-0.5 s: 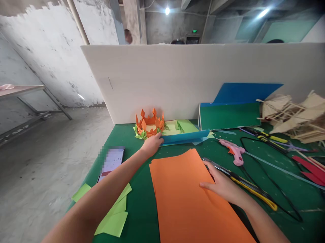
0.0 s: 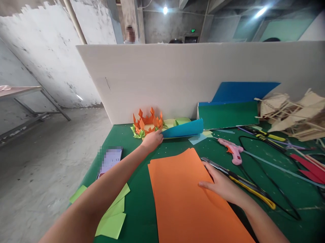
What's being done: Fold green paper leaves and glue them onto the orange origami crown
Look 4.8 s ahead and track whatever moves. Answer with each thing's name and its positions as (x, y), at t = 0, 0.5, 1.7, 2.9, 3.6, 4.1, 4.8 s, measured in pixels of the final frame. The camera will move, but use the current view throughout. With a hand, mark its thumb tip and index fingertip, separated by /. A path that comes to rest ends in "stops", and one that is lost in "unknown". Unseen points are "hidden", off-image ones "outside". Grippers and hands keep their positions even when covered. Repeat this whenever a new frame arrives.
stack of orange paper: (189, 201) (190, 200) (203, 211) stops
single orange paper sheet: hidden hidden (187, 192) (185, 180) (185, 186) (189, 178) (185, 183)
blue and pale yellow paper sheets: (182, 130) (180, 126) (172, 137) stops
left hand: (163, 137)/(161, 140) (163, 138)/(161, 139) (165, 159)/(155, 141) (162, 159)/(161, 151) (169, 167)/(168, 172) (176, 169)/(170, 173) (175, 170)/(176, 164)
right hand: (200, 180)/(197, 161) (198, 175)/(198, 171) (210, 168)/(208, 169) unknown

